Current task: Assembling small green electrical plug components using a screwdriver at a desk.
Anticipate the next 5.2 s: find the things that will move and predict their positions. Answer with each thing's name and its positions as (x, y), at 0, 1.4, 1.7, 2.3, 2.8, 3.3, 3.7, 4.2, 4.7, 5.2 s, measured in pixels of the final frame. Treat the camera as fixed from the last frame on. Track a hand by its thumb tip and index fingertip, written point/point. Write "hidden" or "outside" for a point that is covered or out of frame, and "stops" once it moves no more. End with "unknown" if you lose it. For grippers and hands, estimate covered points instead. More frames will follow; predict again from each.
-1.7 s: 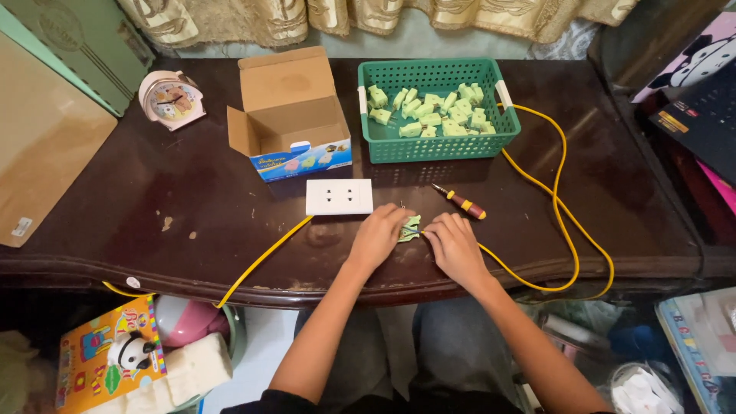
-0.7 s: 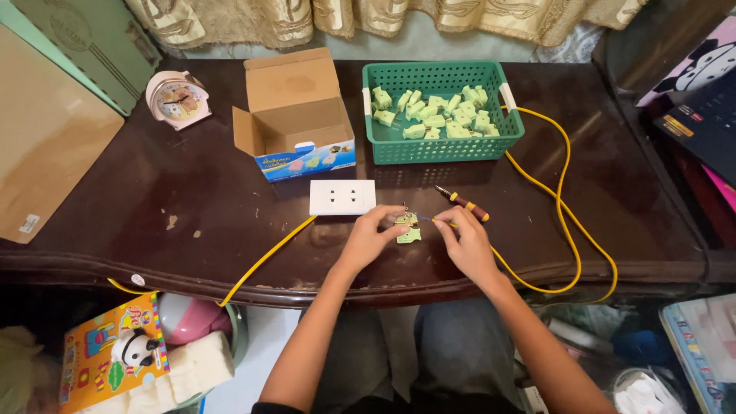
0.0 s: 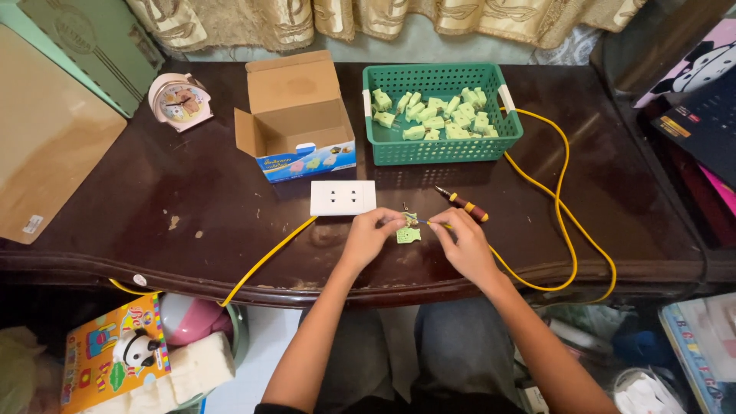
red and yellow screwdriver: (465, 205) (459, 197) (440, 222) (427, 230) (425, 219) (425, 225) (425, 223) (422, 217) (424, 224) (423, 218)
yellow cable: (573, 255) (589, 253) stops
small metal plug pin: hidden (387, 218) (394, 214) (398, 211) stops
left hand: (407, 223)/(407, 216) (382, 224)/(381, 215) (393, 220)/(390, 211) (395, 218)/(392, 209) (398, 220)/(395, 211) stops
right hand: (432, 225)/(430, 224) (461, 203)/(460, 198) (427, 231)/(434, 212) (416, 237)/(424, 224) (421, 223)/(420, 216) (416, 230)/(429, 216) (418, 226)/(425, 217) (415, 222)/(420, 212) (418, 228)/(427, 221) (416, 224)/(419, 214)

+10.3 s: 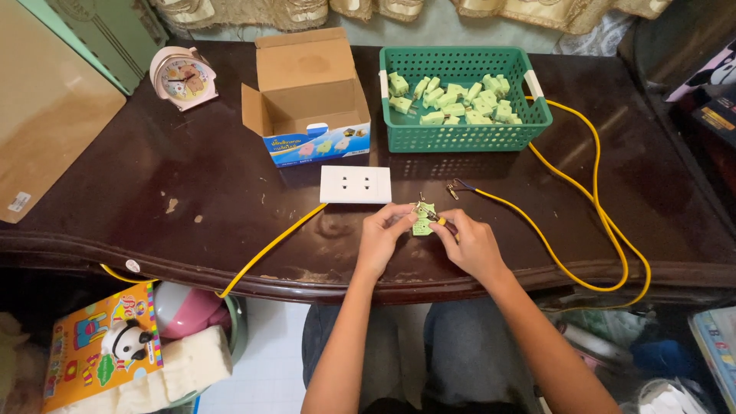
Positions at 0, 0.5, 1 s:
right hand: (434, 227)/(442, 219) (433, 226)/(442, 216) (439, 214)/(453, 207)

